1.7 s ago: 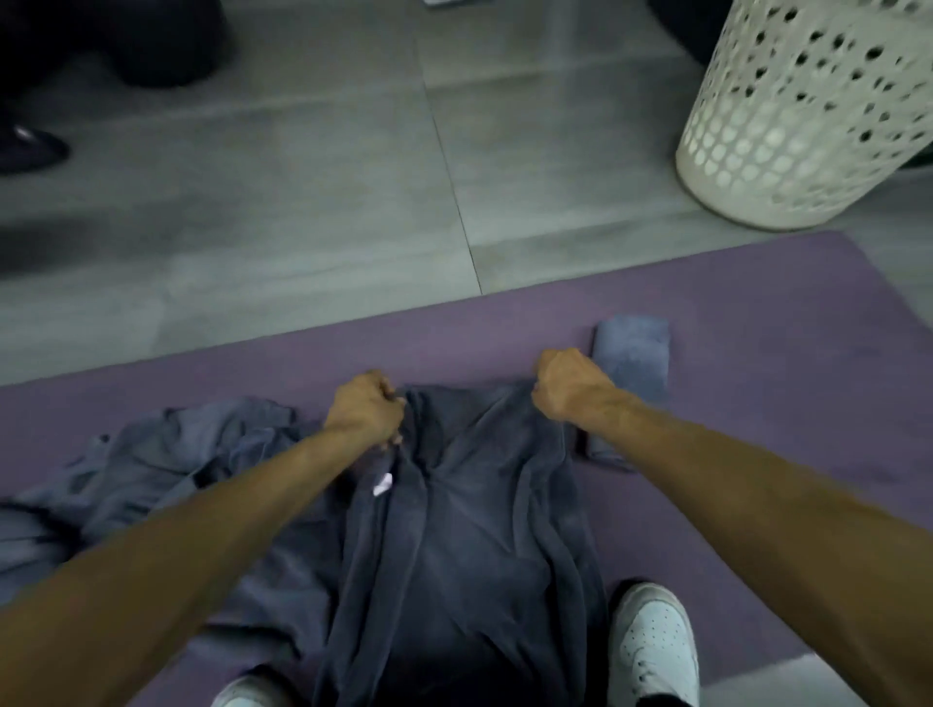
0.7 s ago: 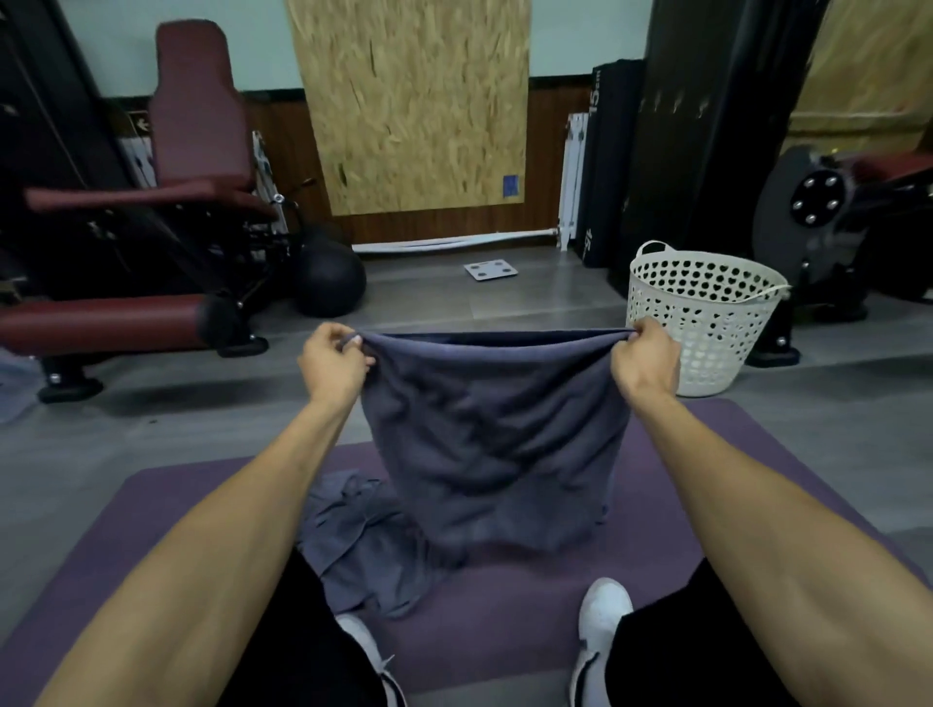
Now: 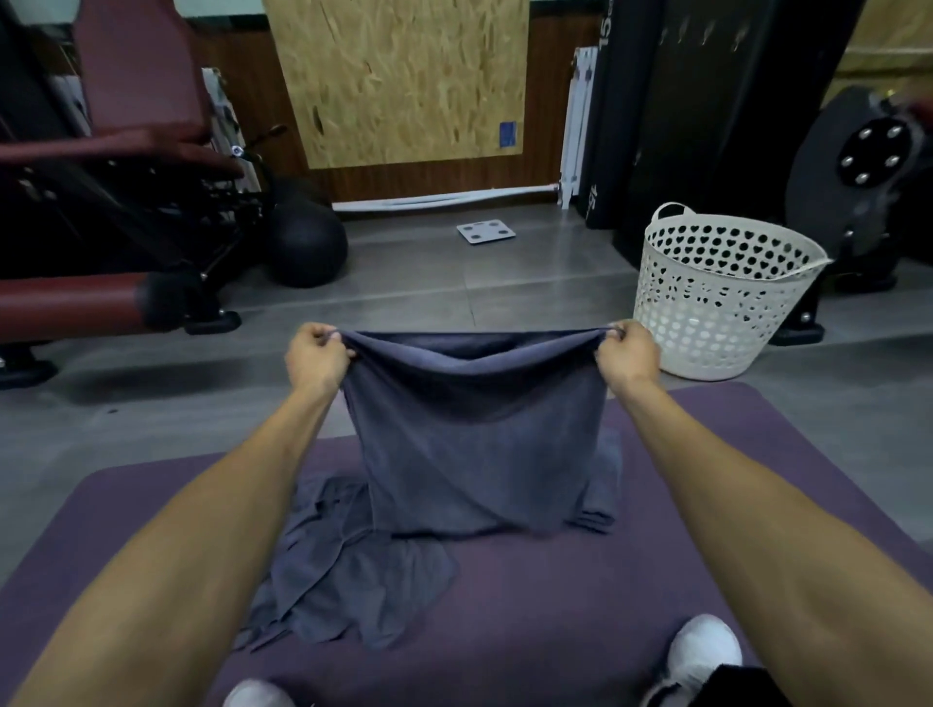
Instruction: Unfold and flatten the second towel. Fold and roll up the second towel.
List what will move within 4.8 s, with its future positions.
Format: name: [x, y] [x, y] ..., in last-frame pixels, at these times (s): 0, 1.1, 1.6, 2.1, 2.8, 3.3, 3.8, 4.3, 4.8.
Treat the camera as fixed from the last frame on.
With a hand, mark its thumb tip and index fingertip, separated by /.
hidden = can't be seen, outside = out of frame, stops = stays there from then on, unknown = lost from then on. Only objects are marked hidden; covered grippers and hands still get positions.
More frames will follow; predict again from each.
grey towel with logo and white tag: [478, 434] [478, 597] [475, 596] [470, 588] [480, 569] [485, 561] [484, 555] stops
left hand: [333, 341]/[337, 339] [351, 691]/[356, 690] [373, 581]/[383, 579] [402, 482]/[392, 491] [477, 494]/[476, 486] [490, 497]/[481, 478] [490, 496]/[481, 481] [506, 471]/[504, 470] [500, 468]/[493, 473]
right hand: [617, 336]/[606, 337] [616, 653]/[603, 648] [534, 568]/[524, 572] [475, 502]/[466, 510] [536, 480]/[530, 478] [529, 475]/[542, 479] [539, 475]/[546, 474] [551, 472]/[550, 470] [550, 488]/[544, 480]

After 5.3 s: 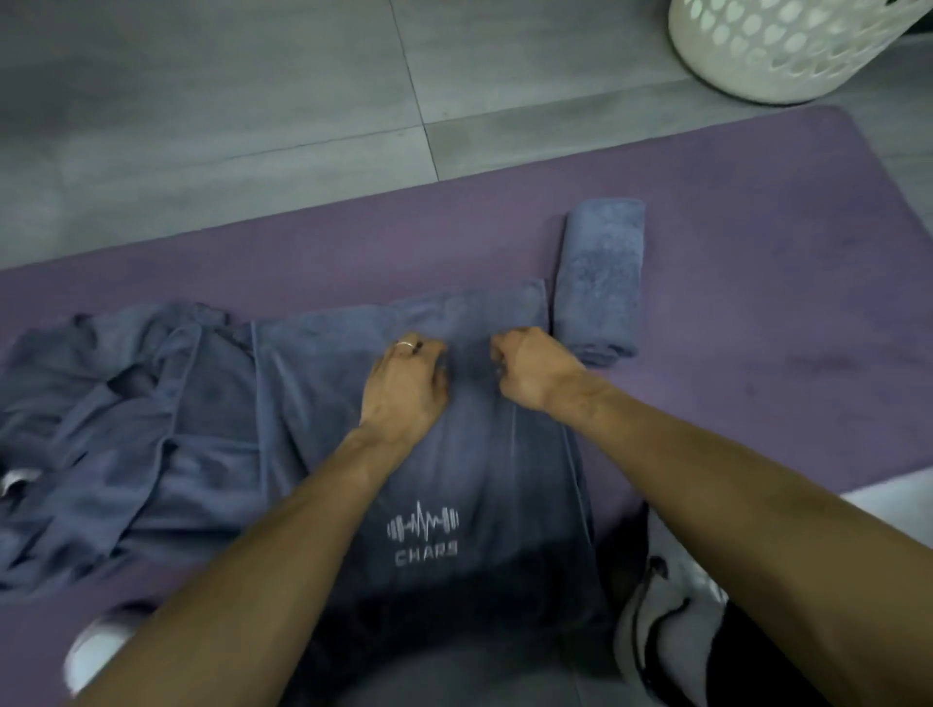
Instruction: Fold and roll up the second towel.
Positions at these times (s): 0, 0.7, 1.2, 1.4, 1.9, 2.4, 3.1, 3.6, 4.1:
grey towel with logo and white tag: [430, 466] [417, 464] [423, 467] [424, 463] [425, 463] [426, 472] [405, 462] [408, 473] [406, 507]
left hand: [435, 368]/[439, 355] [494, 645]/[504, 594] [553, 633]/[556, 594] [537, 613]/[540, 595] [567, 647]/[603, 622] [526, 652]/[531, 618] [289, 667]/[261, 654] [270, 685]/[264, 681] [262, 699]/[250, 673]
right hand: [507, 375]/[499, 362] [580, 607]/[592, 584] [607, 645]/[594, 615] [610, 632]/[607, 617] [631, 634]/[615, 612] [597, 606]/[602, 616] [447, 568]/[460, 576] [507, 578]/[522, 562] [540, 611]/[524, 605]

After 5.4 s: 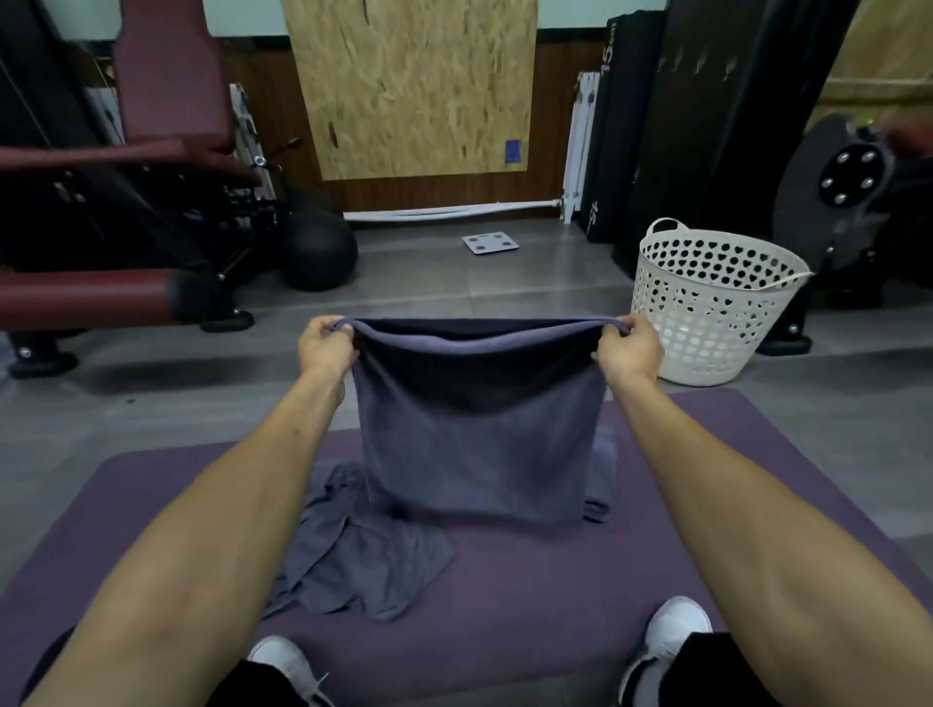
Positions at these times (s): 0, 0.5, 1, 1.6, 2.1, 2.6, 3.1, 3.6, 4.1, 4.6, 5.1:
grey towel with logo and white tag: [481, 420] [488, 494] [487, 566] [488, 580] [488, 582] [479, 575] [493, 573] [519, 566] [518, 571] [503, 498] [498, 479]
left hand: [345, 330]/[347, 327] [357, 527]/[361, 528] [379, 553]/[380, 563] [405, 497]/[407, 498] [418, 513]/[414, 494] [444, 503]/[436, 498] [445, 538]/[439, 536] [447, 558]/[444, 550] [441, 580]/[445, 572] [428, 449]/[430, 429] [406, 403]/[415, 398]
right hand: [611, 334]/[605, 331] [625, 517]/[618, 513] [598, 545]/[599, 559] [571, 505]/[571, 510] [548, 512]/[552, 503] [458, 519]/[456, 491] [473, 523]/[476, 509] [541, 518]/[537, 510] [565, 552]/[555, 541] [563, 435]/[566, 429] [584, 403]/[588, 410]

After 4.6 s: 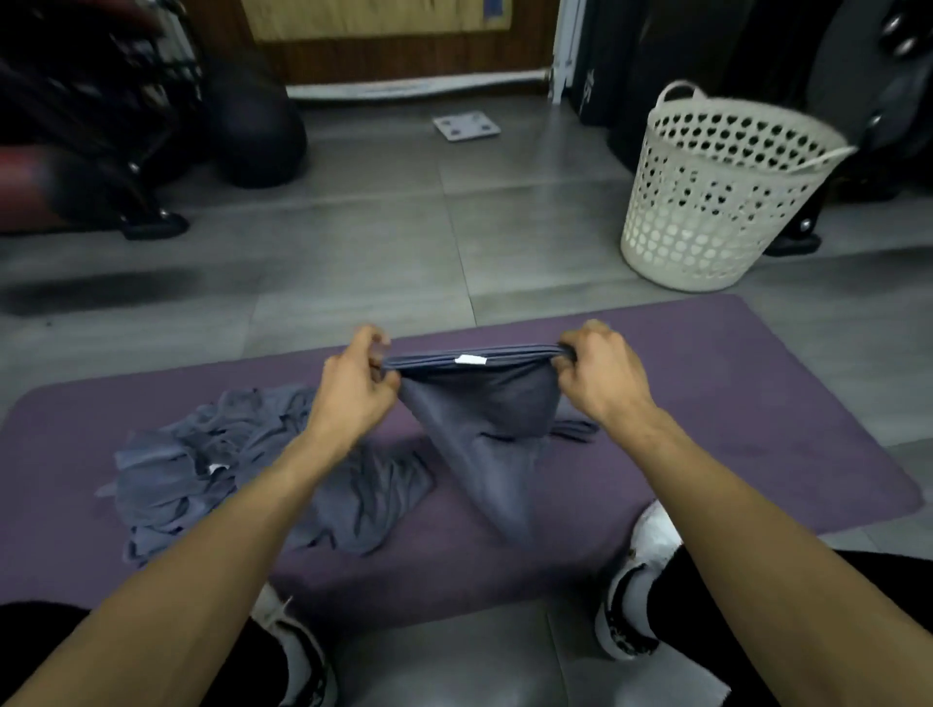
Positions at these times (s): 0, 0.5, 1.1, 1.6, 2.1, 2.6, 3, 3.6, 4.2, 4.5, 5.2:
grey towel with logo and white tag: [484, 423] [477, 407] [472, 442] [469, 323] [479, 479] [479, 517] [479, 517] [481, 520] [480, 512] stops
left hand: [388, 375]/[389, 350] [341, 319]/[353, 311] [374, 331]/[383, 325] [382, 380]/[397, 367] [398, 577]/[414, 563] [395, 579]/[419, 574] [416, 463]/[430, 457] [433, 449]/[428, 427] [460, 566]/[448, 529] [450, 648]/[443, 585] [422, 598]/[413, 584]
right hand: [559, 352]/[562, 345] [597, 313]/[604, 322] [552, 321]/[556, 330] [544, 358]/[543, 351] [572, 565]/[564, 554] [554, 559]/[548, 557] [535, 445]/[533, 452] [528, 430]/[531, 440] [520, 560]/[531, 558] [538, 616]/[547, 612] [540, 597]/[556, 570]

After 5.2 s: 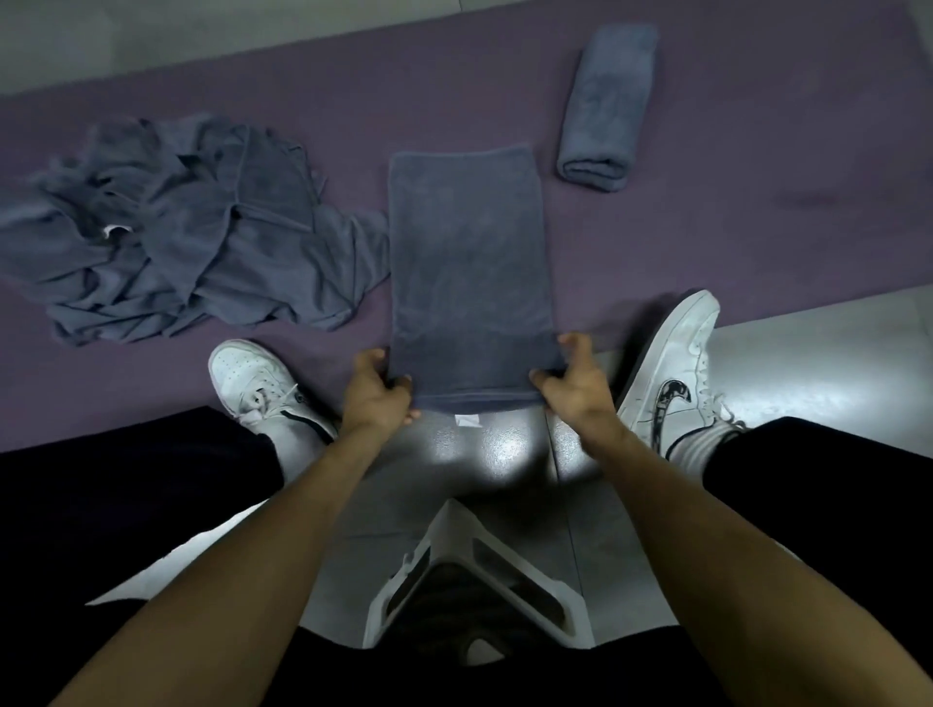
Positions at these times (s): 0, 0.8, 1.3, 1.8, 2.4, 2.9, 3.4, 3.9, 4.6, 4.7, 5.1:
grey towel with logo and white tag: [469, 280] [464, 293] [468, 260] [467, 257] [467, 256] [475, 258] [476, 257] [464, 258] stops
left hand: [401, 376]/[389, 363] [382, 370]/[384, 357] [400, 204]/[399, 211] [407, 189]/[399, 197] [403, 188]/[390, 186] [429, 224]/[427, 196] [419, 235]/[426, 183] [425, 255]/[405, 220] [395, 320]/[418, 279] [398, 320]/[419, 289] [389, 264]/[402, 258]
right hand: [533, 373]/[554, 346] [550, 359]/[548, 344] [526, 198]/[531, 204] [516, 186]/[537, 180] [533, 180]/[543, 183] [518, 179]/[523, 174] [527, 186]/[529, 182] [507, 219]/[527, 185] [528, 323]/[508, 277] [530, 328]/[514, 286] [533, 252]/[524, 231]

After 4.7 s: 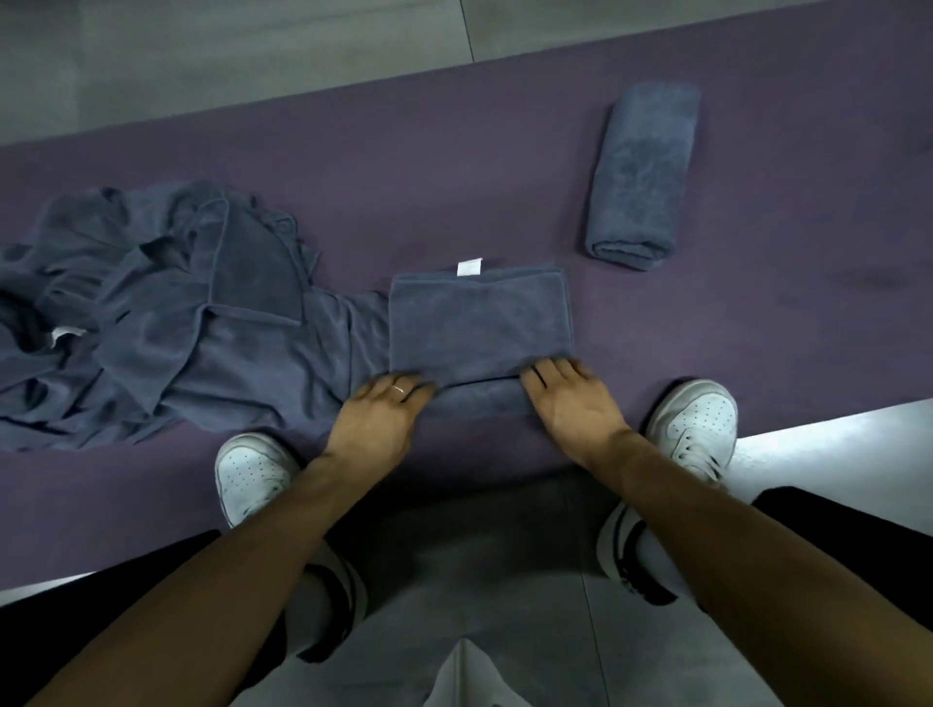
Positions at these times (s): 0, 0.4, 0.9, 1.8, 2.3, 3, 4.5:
grey towel with logo and white tag: [478, 343] [477, 361] [471, 346] [465, 346] [473, 359] [506, 318] [799, 208]
rolled grey towel: [643, 175] [643, 175] [643, 175] [643, 175] [643, 175] [643, 175] [714, 169]
left hand: [402, 428]/[427, 392] [392, 375]/[408, 371] [388, 327]/[377, 329] [439, 344]/[416, 307] [436, 376]/[423, 359] [448, 236]/[474, 243] [730, 163]/[697, 173]
right hand: [556, 437]/[537, 387] [564, 365]/[553, 338] [522, 306]/[554, 305] [481, 331]/[488, 291] [492, 365]/[476, 332] [517, 344]/[504, 317] [804, 212]/[800, 220]

